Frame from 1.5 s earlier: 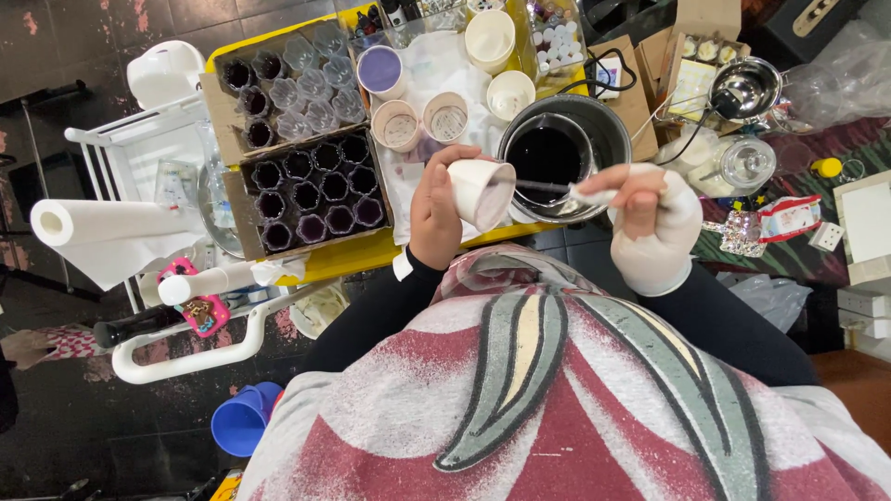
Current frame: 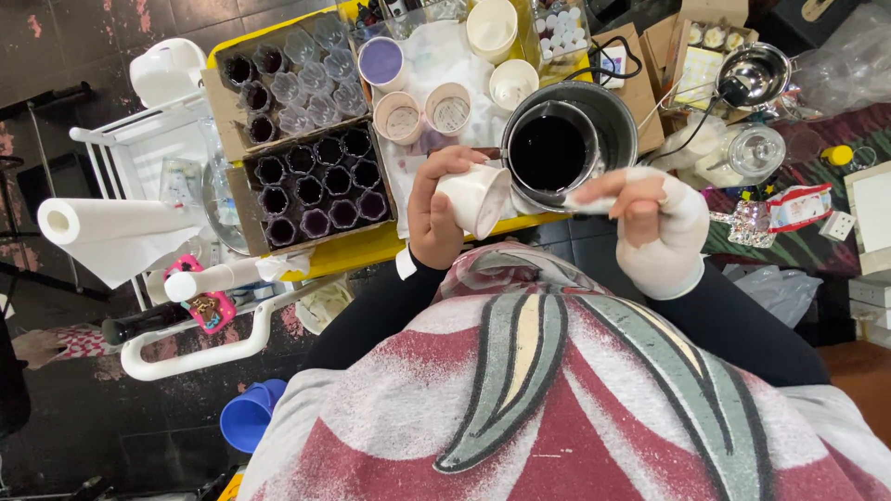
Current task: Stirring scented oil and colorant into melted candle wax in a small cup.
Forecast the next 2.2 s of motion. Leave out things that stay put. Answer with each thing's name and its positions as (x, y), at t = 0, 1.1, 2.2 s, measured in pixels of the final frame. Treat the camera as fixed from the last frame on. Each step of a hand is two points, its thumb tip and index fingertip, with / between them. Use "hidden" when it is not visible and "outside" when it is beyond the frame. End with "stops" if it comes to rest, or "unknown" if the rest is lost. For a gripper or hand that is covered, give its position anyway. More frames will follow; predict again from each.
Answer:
left hand: (441, 194)/(465, 166) (464, 201)/(474, 175) (464, 201)/(476, 177)
right hand: (634, 216)/(617, 218) (644, 228)/(631, 229) (641, 215)/(631, 218)

